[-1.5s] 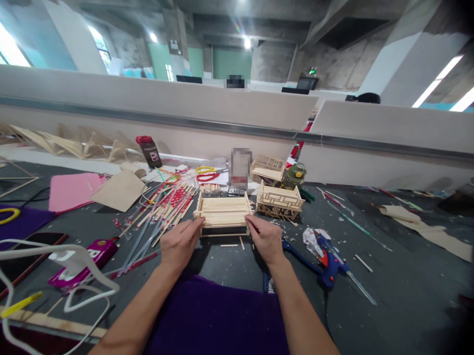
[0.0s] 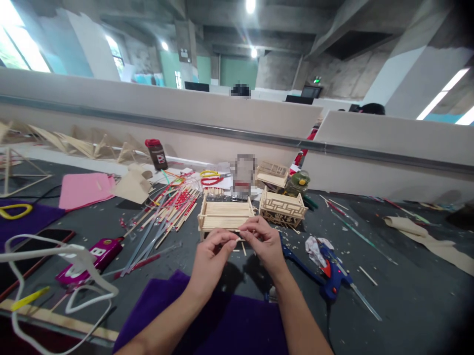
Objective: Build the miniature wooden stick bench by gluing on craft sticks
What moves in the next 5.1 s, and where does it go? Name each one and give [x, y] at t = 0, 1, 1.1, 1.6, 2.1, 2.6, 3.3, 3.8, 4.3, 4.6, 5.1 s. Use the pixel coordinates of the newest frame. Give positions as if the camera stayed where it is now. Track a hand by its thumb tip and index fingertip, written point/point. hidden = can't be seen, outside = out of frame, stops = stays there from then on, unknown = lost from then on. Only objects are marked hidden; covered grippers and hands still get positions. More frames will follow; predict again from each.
short wooden stick piece: [238, 235] [236, 242] [236, 243] [236, 242] [237, 240] [237, 240] [241, 244] [241, 244] [239, 242] [234, 241] [236, 245]
left hand: [237, 240]/[239, 240] [237, 241]/[238, 240] [238, 241]/[239, 240] [239, 241]/[240, 241] [239, 242]/[240, 242] [242, 244]/[240, 248] [242, 244]/[241, 249] [243, 248]/[244, 250] [241, 245]/[241, 249] [234, 240]/[234, 244] [236, 242]/[235, 242]
right hand: [241, 232]/[238, 231] [235, 238]/[237, 241] [235, 239]/[238, 241] [234, 239]/[239, 241] [233, 240]/[238, 240] [235, 237]/[240, 238] [238, 237]/[243, 241] [243, 238]/[248, 241] [241, 237]/[244, 239] [235, 244]/[241, 245] [236, 249]/[241, 249]

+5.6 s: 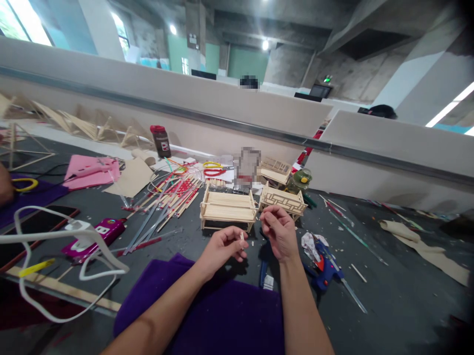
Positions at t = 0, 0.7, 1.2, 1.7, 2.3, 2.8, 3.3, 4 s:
left hand: [250, 241]/[247, 238] [248, 240]/[245, 238] [243, 235]/[243, 235] [242, 235]/[243, 236] [245, 237]/[244, 236] stops
right hand: [265, 213]/[266, 213] [240, 233]/[246, 233] [243, 224]/[242, 227] [247, 221]/[244, 228] [262, 211]/[280, 192] [262, 211]/[279, 191] stops

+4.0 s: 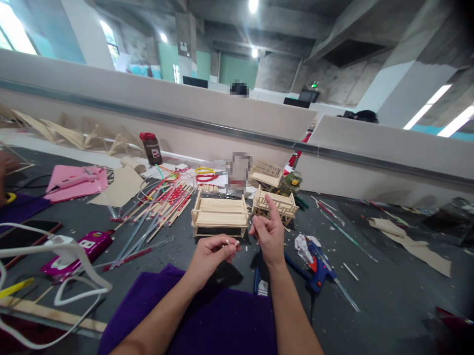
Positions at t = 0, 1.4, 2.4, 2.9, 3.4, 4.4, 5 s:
left hand: [238, 246]/[238, 246] [233, 239]/[233, 243] [231, 239]/[232, 233] [228, 236]/[225, 243] [224, 233]/[225, 231] [234, 244]/[234, 226] [229, 241]/[233, 229]
right hand: [255, 216]/[267, 195] [230, 238]/[232, 236] [229, 241]/[237, 239] [230, 239]/[232, 238] [230, 238]/[232, 238] [230, 237]/[233, 240] [238, 229]/[239, 238]

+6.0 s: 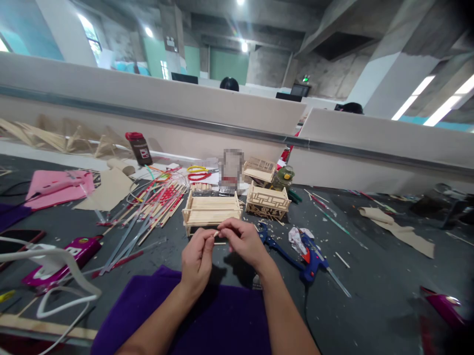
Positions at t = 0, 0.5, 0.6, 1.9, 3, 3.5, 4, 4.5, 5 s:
short wooden stick piece: [216, 234] [222, 238] [223, 241] hidden hidden hidden hidden hidden hidden
left hand: [212, 239]/[220, 236] [221, 239]/[225, 240] [221, 238]/[224, 240] [177, 211]/[180, 218] [179, 212]/[179, 216] [182, 215]/[180, 219] [177, 213]/[176, 215] [179, 211]/[179, 215] [187, 215]/[189, 213]
right hand: [222, 230]/[218, 233] [222, 237]/[227, 239] [224, 240]/[227, 242] [246, 210]/[248, 214] [257, 206]/[259, 210] [257, 206]/[258, 210] [249, 208]/[252, 211] [242, 211]/[246, 213] [248, 210]/[249, 214]

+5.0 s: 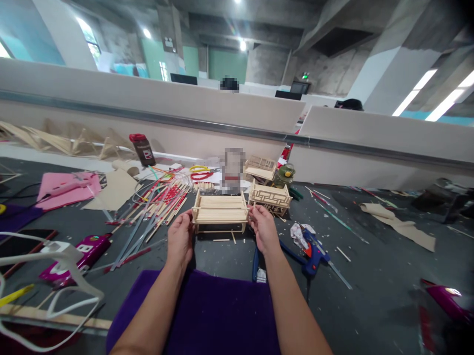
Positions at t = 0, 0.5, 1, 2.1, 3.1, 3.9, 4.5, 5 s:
miniature wooden stick bench with slatted seat: [221, 211] [220, 211] [218, 211] [209, 213] [222, 220] [220, 209] [216, 212] [217, 213]
left hand: [192, 212]/[194, 211] [189, 217]/[189, 214] [190, 219]/[186, 214] [200, 219]/[195, 222] [199, 216]/[201, 218] unknown
right hand: [250, 207]/[251, 210] [251, 206]/[253, 211] [247, 209]/[249, 212] [248, 208]/[251, 210] [240, 210]/[247, 224] [228, 213]/[232, 222] [223, 225]/[221, 228] [226, 225]/[229, 233]

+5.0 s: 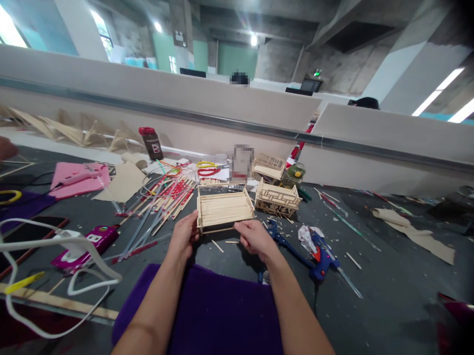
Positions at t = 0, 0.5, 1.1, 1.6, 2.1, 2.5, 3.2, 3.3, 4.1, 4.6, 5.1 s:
miniature wooden stick bench with slatted seat: [224, 211] [213, 207] [220, 208] [217, 208] [217, 207] [224, 207] [238, 212] [238, 212] [238, 212] [237, 214] [236, 215]
short wooden stick piece: [218, 247] [218, 247] [218, 247] [218, 247] [215, 244] [230, 242] [278, 214] [279, 214] [279, 212] [278, 217] [270, 216]
left hand: [202, 210]/[197, 221] [190, 209]/[182, 220] [198, 211]/[193, 223] [197, 212]/[191, 223] [199, 212]/[194, 224] [209, 219]/[206, 228] [228, 265]/[226, 276] [201, 239]/[201, 249] [217, 204]/[215, 210] [226, 213]/[219, 220] [225, 213]/[215, 221]
right hand: [233, 223]/[235, 231] [220, 234]/[216, 236] [230, 224]/[226, 227] [234, 240]/[231, 239] [219, 245]/[220, 246] [239, 243]/[237, 250] [283, 218]/[280, 222] [284, 218]/[280, 222] [284, 216]/[280, 220] [283, 220]/[280, 224] [283, 223]/[279, 227]

